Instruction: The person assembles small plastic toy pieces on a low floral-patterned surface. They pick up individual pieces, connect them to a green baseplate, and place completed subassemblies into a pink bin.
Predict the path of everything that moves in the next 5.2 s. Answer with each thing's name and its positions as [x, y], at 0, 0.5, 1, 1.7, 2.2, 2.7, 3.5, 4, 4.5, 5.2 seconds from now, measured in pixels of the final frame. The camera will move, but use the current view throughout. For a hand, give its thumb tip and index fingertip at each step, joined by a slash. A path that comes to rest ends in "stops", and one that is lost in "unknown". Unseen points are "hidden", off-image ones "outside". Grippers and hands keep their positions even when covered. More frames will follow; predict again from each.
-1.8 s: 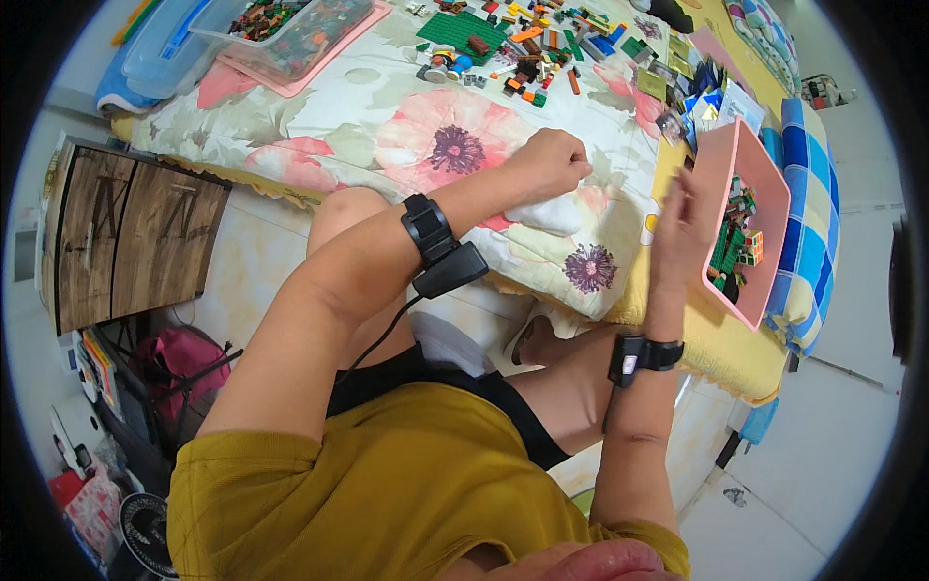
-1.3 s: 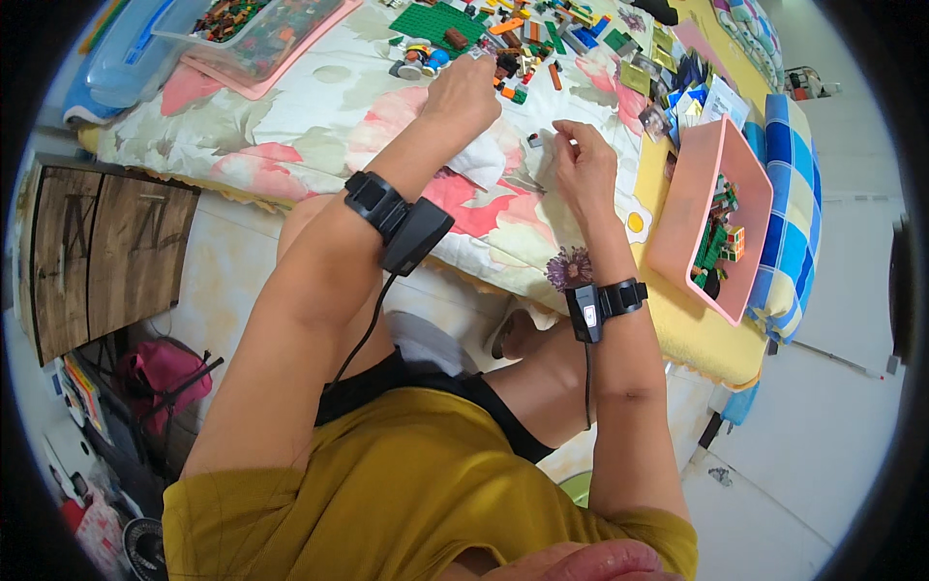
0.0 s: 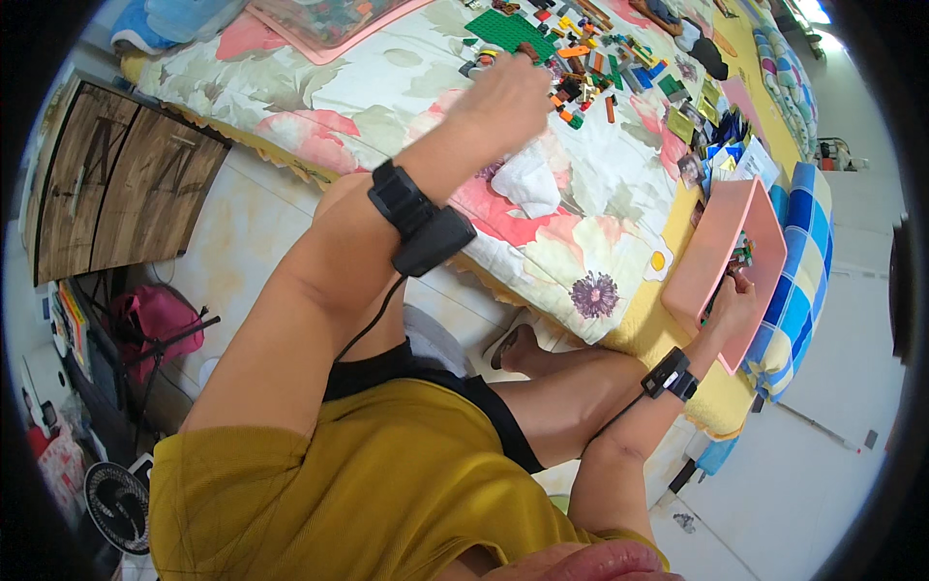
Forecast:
round gray, white and yellow toy assembly: [478, 62] [482, 58] [485, 55] [592, 121] [653, 188] [746, 296] hidden hidden hidden hidden
dark gray square tile: hidden hidden hidden [461, 71] [461, 71] hidden hidden hidden [600, 192] [599, 193]
left hand: [546, 104]/[533, 93] [490, 77]/[473, 53] [481, 69]/[460, 60] [563, 98]/[566, 103] [564, 107]/[561, 100] [464, 60]/[454, 37] [476, 77]/[471, 67] [542, 79]/[531, 70] [613, 177]/[607, 177] [606, 181]/[600, 184]
right hand: [731, 279]/[736, 275] [729, 271]/[736, 272] [745, 265]/[749, 264] [638, 203]/[672, 185] [639, 203]/[672, 187] [743, 288]/[750, 290] [711, 280]/[719, 277] [746, 276]/[749, 280] [589, 209]/[614, 192] [607, 206]/[617, 194]

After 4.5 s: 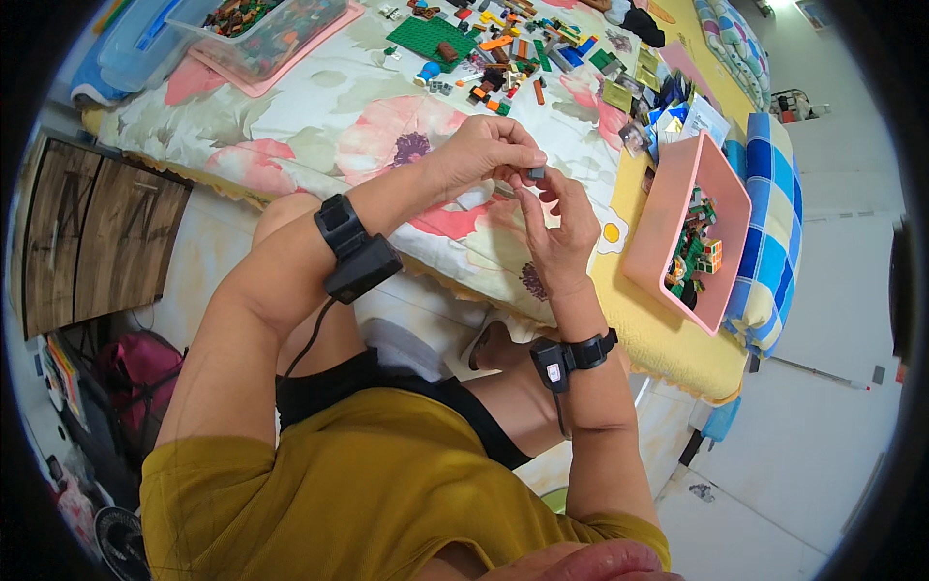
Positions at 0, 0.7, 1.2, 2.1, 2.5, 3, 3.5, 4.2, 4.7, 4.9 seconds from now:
dark gray square tile: [536, 173] [536, 174] [655, 170] hidden hidden hidden hidden hidden hidden hidden
small green brick: [502, 107] [502, 107] [502, 107] [502, 107] [503, 113] [561, 152] [610, 167] [670, 190] hidden hidden
left hand: [541, 155]/[537, 155] [538, 160]/[534, 165] [523, 148]/[520, 151] [507, 150]/[510, 118] [503, 152]/[503, 122] [537, 195]/[566, 163] [535, 213]/[563, 184] [525, 167]/[557, 123] [393, 64]/[394, 53] [426, 84]/[413, 71]
right hand: [523, 190]/[544, 168] [542, 185]/[548, 170] [653, 183]/[662, 180] [680, 237]/[685, 235] [697, 232]/[698, 235] [602, 184]/[610, 174] [555, 185]/[550, 179] [656, 194]/[668, 192] [695, 243]/[702, 248] [695, 241]/[705, 244]

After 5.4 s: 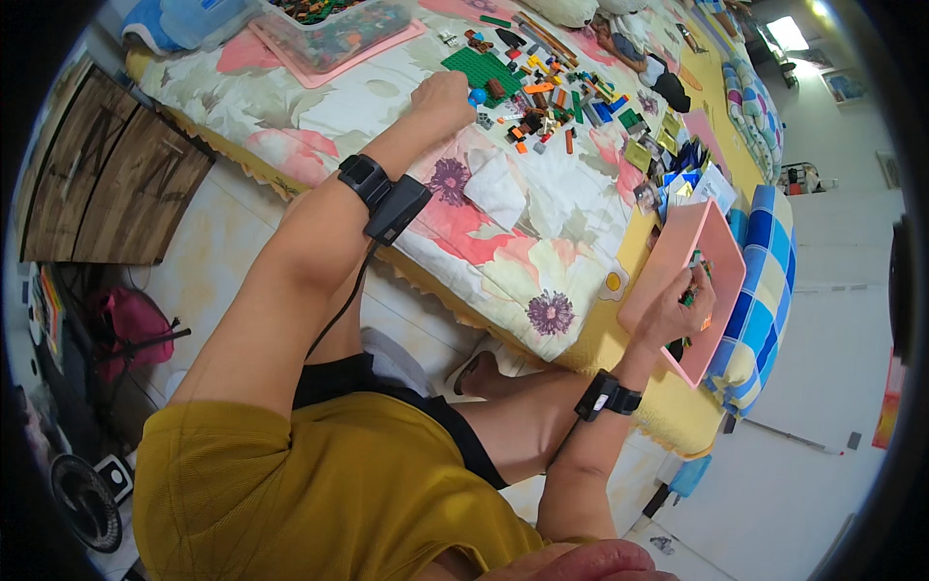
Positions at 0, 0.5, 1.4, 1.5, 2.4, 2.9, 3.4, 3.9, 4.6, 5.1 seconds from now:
blue round-topped toy figure: [478, 96] [484, 105] [722, 299] [721, 302] hidden hidden hidden hidden hidden hidden
tiny dark green piece: hidden hidden hidden hidden hidden [568, 180] [589, 221] hidden hidden hidden
left hand: [465, 112]/[458, 99] [470, 115]/[468, 108] [446, 75]/[451, 67] [442, 76]/[447, 67] [443, 79]/[440, 74] [563, 186]/[561, 177] [563, 226]/[569, 219] [448, 90]/[450, 86] [459, 101]/[462, 98] [566, 223]/[573, 211]
right hand: [689, 272]/[698, 268] [616, 239]/[622, 229] [721, 295]/[729, 297] [718, 296]/[727, 299] [682, 284]/[687, 288] [661, 256]/[680, 247] [595, 232]/[599, 221] [707, 293]/[713, 293] [701, 291]/[709, 293] [555, 233]/[570, 213]

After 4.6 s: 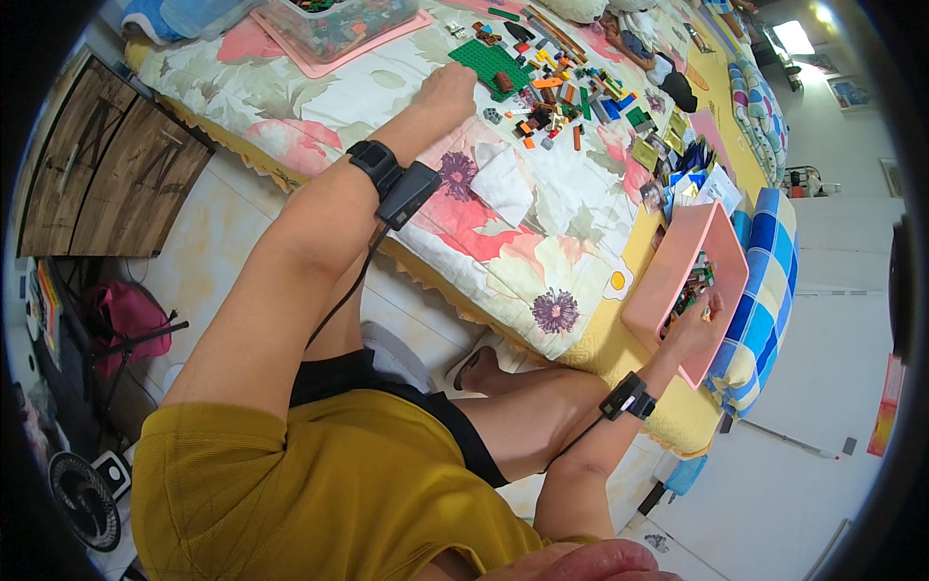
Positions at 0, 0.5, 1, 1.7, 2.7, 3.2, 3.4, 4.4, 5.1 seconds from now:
gray gear-shaped piece: [492, 115] [492, 115] [492, 115] [498, 113] [564, 186] [572, 221] hidden hidden hidden
left hand: [466, 94]/[469, 91] [574, 221]/[580, 209] [572, 197]/[577, 197] [489, 116]/[496, 105] [553, 195]/[562, 183] [559, 226]/[572, 217] [558, 218]/[571, 207] [570, 205]/[564, 198] [576, 211]/[574, 210]
right hand: [705, 293]/[713, 294] [563, 231]/[579, 212] [614, 233]/[627, 228] [687, 299]/[694, 305] [583, 227]/[585, 218] [576, 221]/[567, 221] [603, 224]/[597, 223] [644, 249]/[659, 239] [590, 229]/[603, 219]

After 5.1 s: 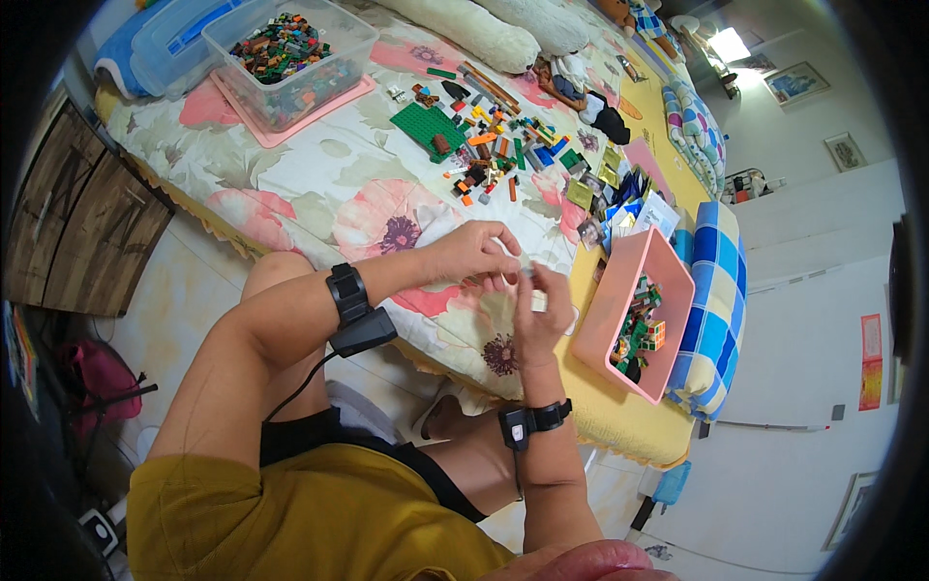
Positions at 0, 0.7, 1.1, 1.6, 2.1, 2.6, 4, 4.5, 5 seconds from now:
black wheeled toy assembly: [469, 180] [469, 180] [475, 178] [506, 202] [531, 270] [666, 320] hidden hidden hidden
left hand: [514, 260]/[513, 259] [462, 211]/[473, 194] [451, 201]/[468, 191] [488, 201]/[498, 186] [510, 260]/[523, 247] [455, 172]/[460, 162] [521, 265]/[518, 276] [507, 236]/[502, 238] [461, 220]/[475, 215]
right hand: [529, 274]/[540, 264] [645, 318]/[653, 316] [634, 300]/[641, 295] [557, 280]/[577, 263] [532, 278]/[546, 263] [662, 314]/[667, 322] [510, 278]/[523, 258] [602, 278]/[610, 274] [641, 320]/[645, 323]

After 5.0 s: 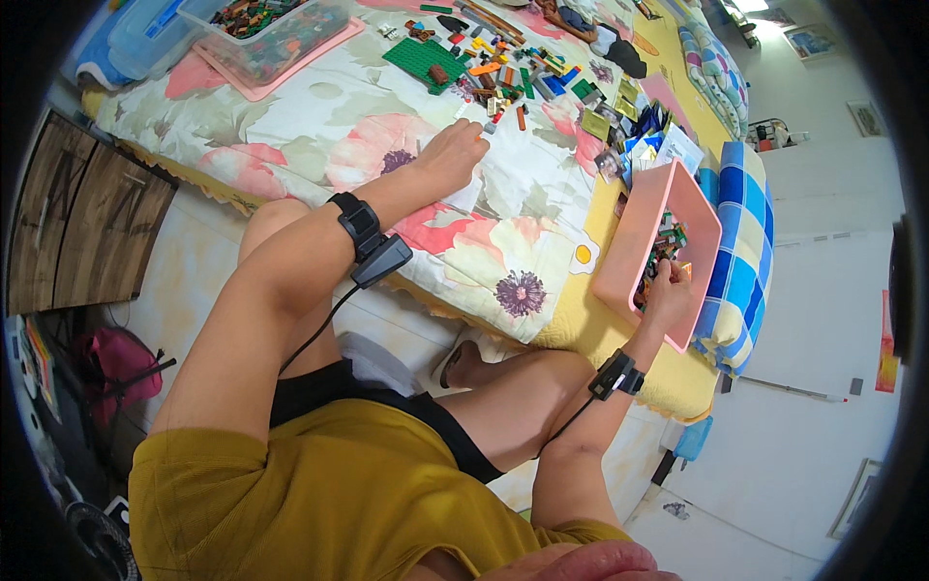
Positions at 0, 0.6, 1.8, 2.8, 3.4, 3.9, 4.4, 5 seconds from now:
small light gray brick: [489, 128] hidden hidden [525, 139] [564, 204] hidden hidden hidden
thin white plastic strip: [460, 110] [460, 110] [460, 110] [460, 110] [460, 110] hidden hidden [553, 185]
left hand: [467, 153]/[482, 148] [494, 151]/[506, 141] [514, 180]/[516, 168] [514, 189]/[529, 147] [526, 248]/[557, 216] [487, 156]/[469, 124] [484, 156]/[460, 125] [531, 237]/[558, 183]
right hand: [666, 261]/[671, 264] [623, 221]/[644, 206] [614, 209]/[629, 207] [626, 219]/[636, 211] [577, 206]/[575, 202] [672, 256]/[675, 265] [674, 252]/[679, 255] [575, 205]/[584, 191]

